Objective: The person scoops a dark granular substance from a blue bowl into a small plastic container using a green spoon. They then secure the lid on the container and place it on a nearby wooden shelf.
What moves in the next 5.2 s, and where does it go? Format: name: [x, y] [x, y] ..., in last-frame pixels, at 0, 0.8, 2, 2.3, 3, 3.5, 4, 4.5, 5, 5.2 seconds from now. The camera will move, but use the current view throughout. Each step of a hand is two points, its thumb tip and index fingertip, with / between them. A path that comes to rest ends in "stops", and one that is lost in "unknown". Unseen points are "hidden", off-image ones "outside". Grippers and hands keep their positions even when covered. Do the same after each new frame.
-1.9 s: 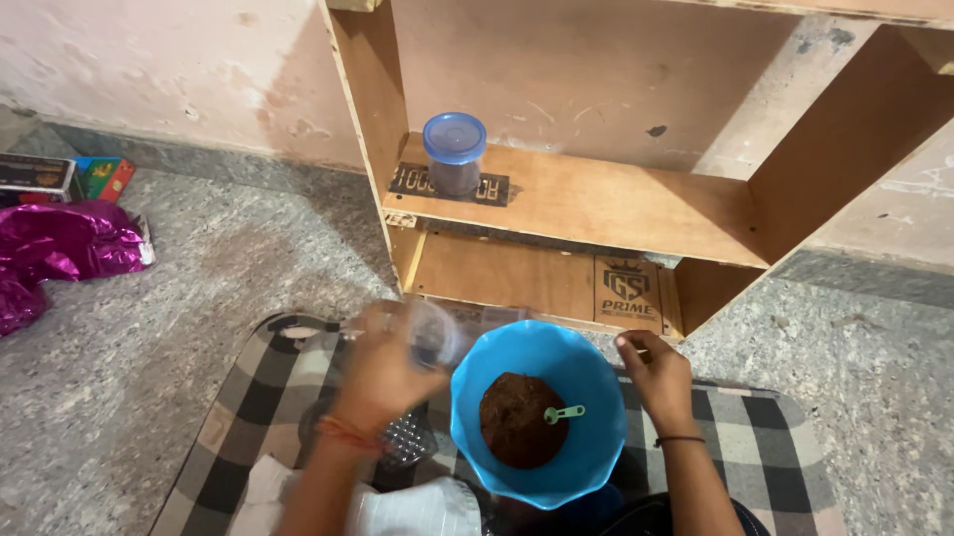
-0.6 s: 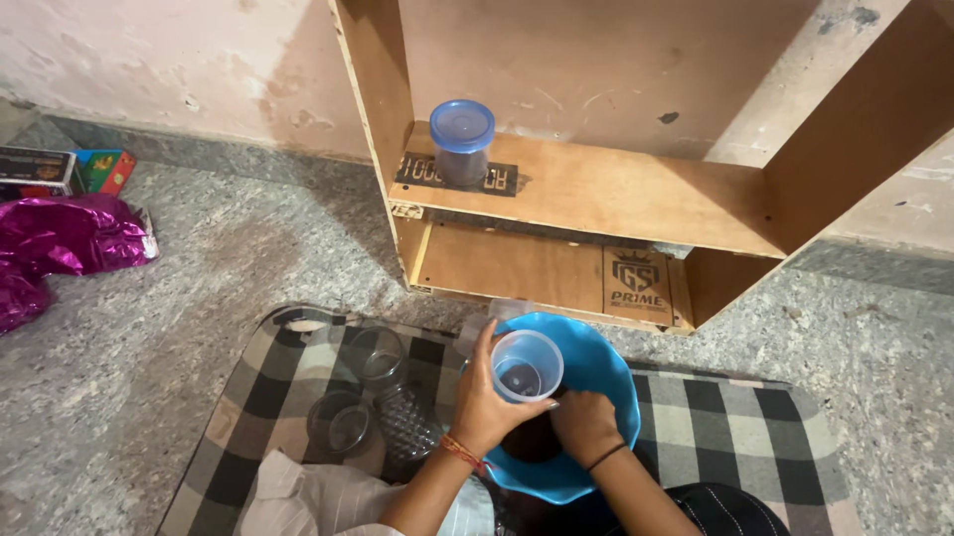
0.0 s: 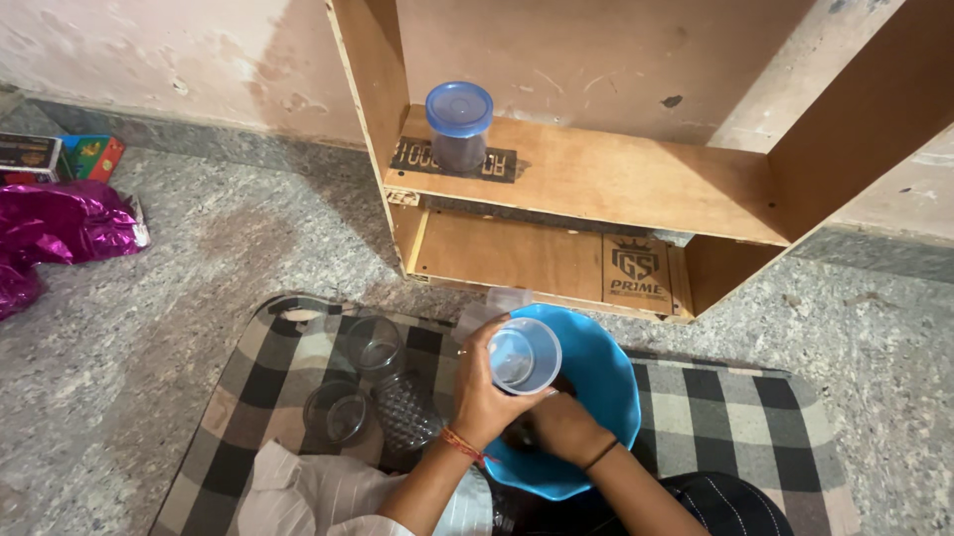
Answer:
small green spoon: hidden hidden [517, 434] [516, 432] [515, 427] [574, 379] [570, 347] [547, 353] [569, 324] [593, 338]
left hand: [551, 388]/[503, 322] [548, 381]/[494, 316] [547, 379]/[492, 316] [547, 379]/[493, 315] [547, 379]/[495, 317] [543, 372]/[482, 311] [550, 399]/[509, 331] [550, 395]/[511, 330] [547, 384]/[503, 321] [538, 372]/[504, 321]
right hand: [528, 420]/[530, 414] [521, 442]/[511, 437] [525, 429]/[514, 424] [503, 440]/[498, 413] [529, 414]/[523, 412] [593, 369]/[580, 361] [591, 352]/[584, 339] [586, 360]/[559, 345] [599, 346]/[593, 326] [612, 350]/[611, 338]

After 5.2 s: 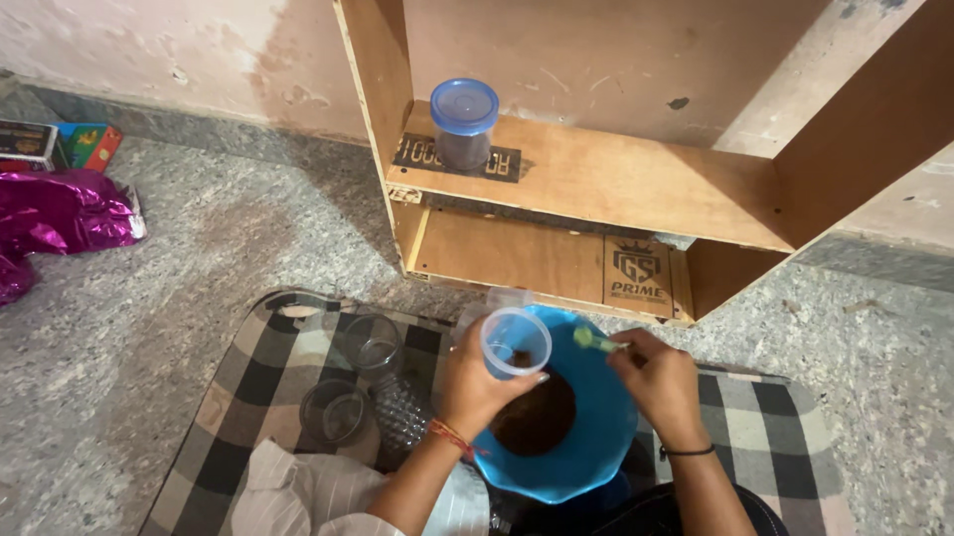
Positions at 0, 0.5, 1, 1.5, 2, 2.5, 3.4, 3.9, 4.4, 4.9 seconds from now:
small translucent plastic container: [513, 345] [519, 352] [521, 353] [520, 353] [520, 353] [521, 352] [526, 363] [528, 362] [527, 361] [516, 346]
small green spoon: [596, 341] [567, 371] [539, 401] [512, 429] [505, 432] [511, 422] [602, 371] [548, 355] [577, 331] [541, 410]
left hand: [540, 375]/[506, 322] [547, 377]/[516, 324] [549, 381]/[512, 326] [547, 381]/[509, 324] [547, 382]/[511, 326] [547, 380]/[512, 325] [542, 403]/[510, 327] [549, 400]/[510, 327] [550, 393]/[510, 324] [543, 375]/[497, 315]
right hand: [614, 353]/[613, 341] [531, 411]/[530, 409] [509, 435]/[507, 422] [530, 425]/[519, 422] [522, 433]/[510, 428] [526, 413]/[523, 417] [630, 361]/[612, 360] [579, 366]/[568, 352] [602, 349]/[595, 333] [557, 406]/[561, 406]

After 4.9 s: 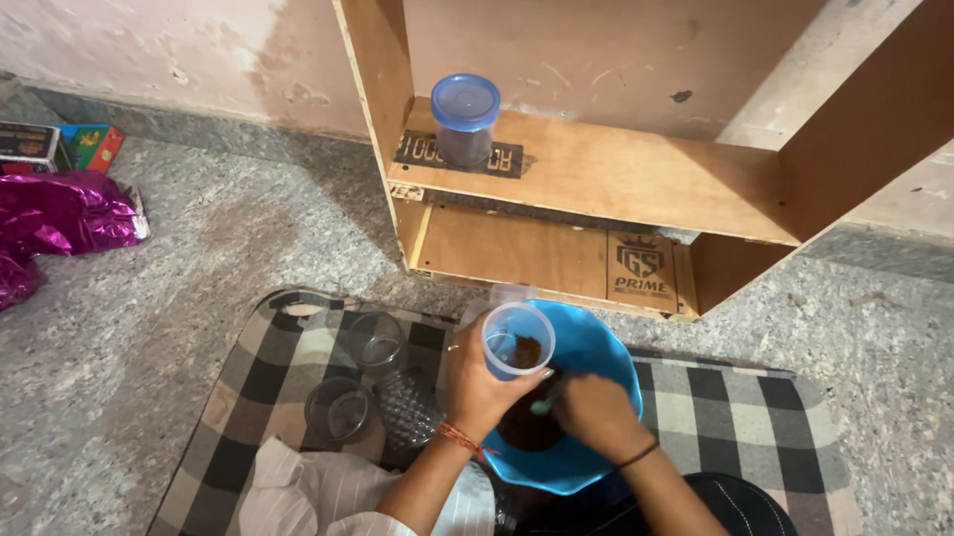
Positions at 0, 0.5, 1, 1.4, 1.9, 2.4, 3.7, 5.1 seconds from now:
small translucent plastic container: [516, 341] [517, 344] [519, 346] [519, 345] [518, 346] [522, 366] [509, 339] [520, 343]
small green spoon: [543, 405] [531, 412] [537, 427] [527, 434] [533, 421] [590, 367] [591, 327] [509, 430]
left hand: [543, 370]/[496, 310] [546, 373]/[501, 313] [547, 376]/[507, 317] [546, 375]/[503, 315] [547, 376]/[505, 317] [537, 404]/[504, 332] [537, 367]/[499, 315] [548, 374]/[513, 318]
right hand: [559, 401]/[562, 400] [553, 408]/[559, 411] [553, 424]/[559, 428] [536, 428]/[544, 434] [542, 409]/[549, 408] [613, 350]/[607, 362] [622, 337]/[612, 340] [525, 432]/[524, 429]

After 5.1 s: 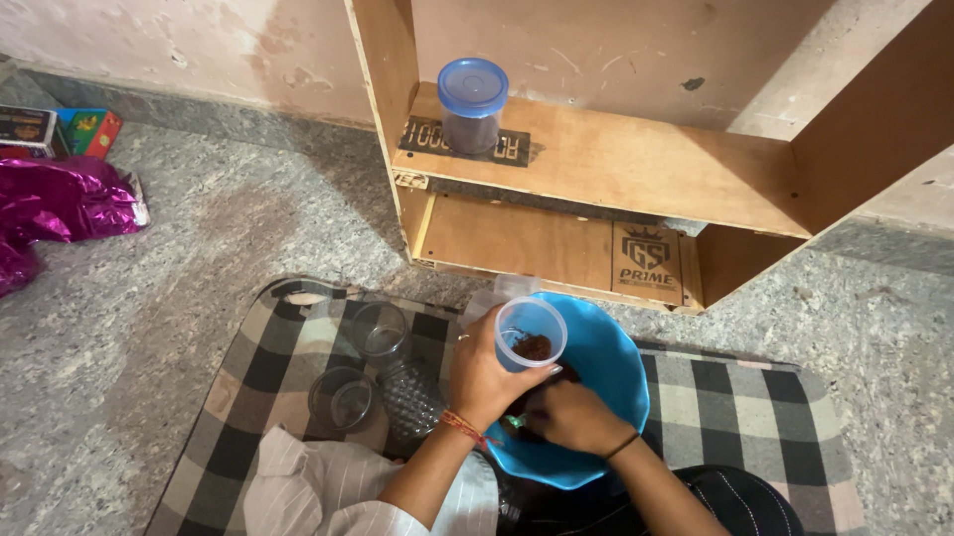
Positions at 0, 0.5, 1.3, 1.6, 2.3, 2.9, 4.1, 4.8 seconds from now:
small translucent plastic container: [529, 333] [530, 335] [541, 358] [541, 352] [534, 340] [530, 334] [531, 337] [543, 356]
small green spoon: [514, 421] [516, 410] [593, 346] [573, 349] [596, 315] hidden [554, 408] [564, 345]
left hand: [557, 366]/[522, 308] [556, 368]/[522, 309] [552, 401]/[528, 325] [558, 394]/[524, 318] [555, 378]/[518, 313] [554, 368]/[512, 306] [552, 368]/[511, 305] [553, 399]/[523, 323]
right hand: [531, 424]/[530, 420] [535, 393]/[538, 403] [622, 335]/[612, 348] [599, 355]/[593, 342] [629, 328]/[624, 322] [549, 413]/[562, 415] [565, 382]/[564, 393] [591, 350]/[591, 339]

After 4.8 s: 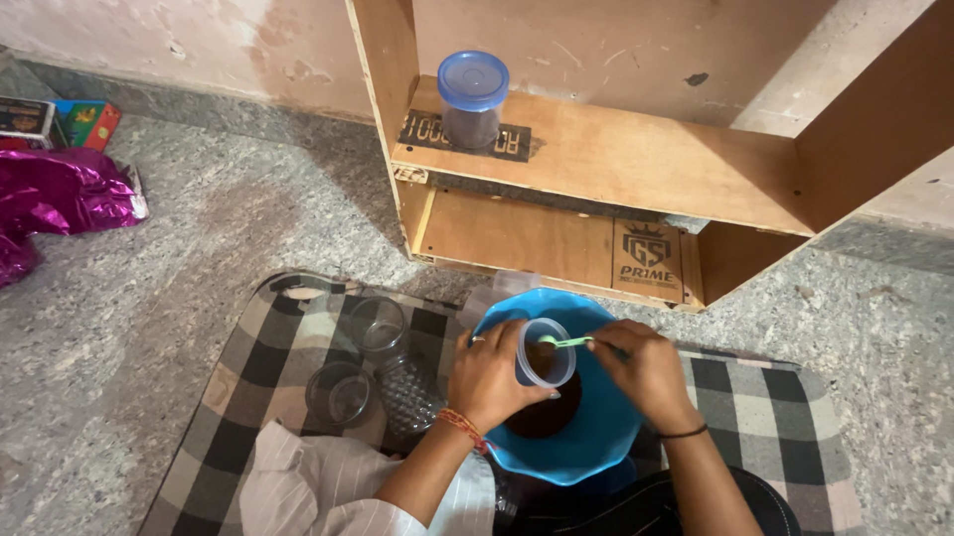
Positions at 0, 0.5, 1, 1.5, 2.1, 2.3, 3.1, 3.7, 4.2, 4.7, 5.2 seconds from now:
small translucent plastic container: [543, 353] [542, 351] [525, 326] [523, 325] [524, 327] [525, 328] [525, 328] [531, 331] [541, 343] stops
small green spoon: [563, 342] [567, 347] [614, 313] [537, 400] [530, 418] [528, 417] [519, 410] [586, 377] [575, 343] [570, 337] [567, 336]
left hand: [552, 396]/[522, 320] [553, 393]/[519, 317] [550, 361]/[510, 301] [546, 358]/[506, 299] [547, 359]/[510, 301] [547, 361]/[510, 302] [548, 360]/[508, 300] [548, 367]/[511, 297] [556, 386]/[523, 310] stops
right hand: [590, 347]/[591, 336] [593, 352]/[590, 339] [645, 320]/[643, 312] [556, 384]/[559, 386] [538, 413]/[546, 415] [527, 430]/[523, 427] [540, 399]/[533, 395] [611, 362]/[602, 364] [607, 344]/[603, 326] [603, 340]/[603, 327] [599, 350]/[600, 339]

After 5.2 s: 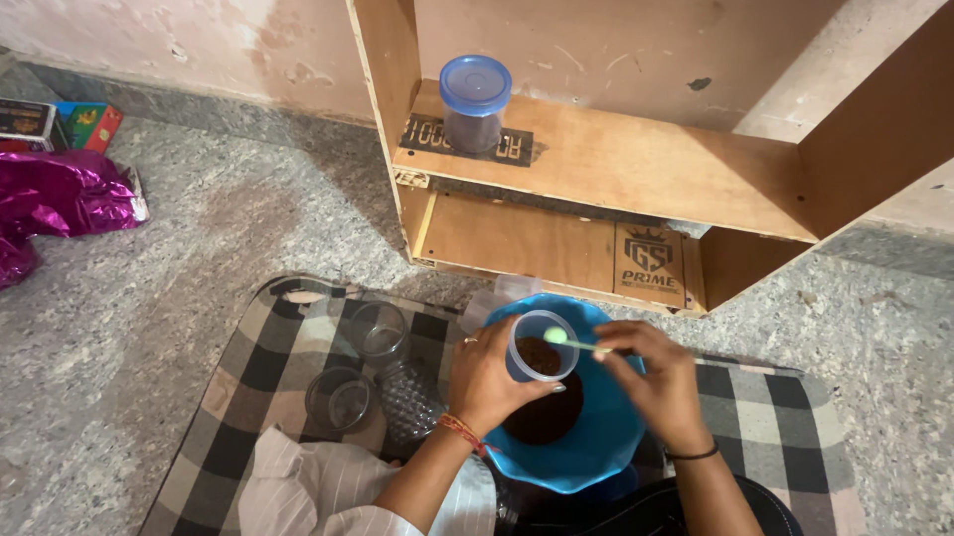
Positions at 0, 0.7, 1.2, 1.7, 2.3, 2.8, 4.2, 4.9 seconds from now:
small translucent plastic container: [540, 347] [519, 326] [521, 326] [525, 331] [524, 333] [527, 333] [543, 363] [534, 339]
small green spoon: [571, 341] hidden hidden hidden [519, 414] [522, 416] [573, 354] [618, 312]
left hand: [561, 387]/[531, 320] [545, 358]/[500, 302] [545, 355]/[500, 302] [547, 361]/[501, 302] [549, 363]/[508, 305] [552, 365]/[508, 306] [549, 403]/[522, 330] [557, 374]/[520, 311]
right hand: [603, 355]/[604, 344] [550, 372]/[554, 364] [540, 384]/[541, 385] [542, 398]/[542, 395] [541, 416]/[526, 409] [543, 406]/[530, 404] [598, 355]/[590, 345] [647, 325]/[642, 313]

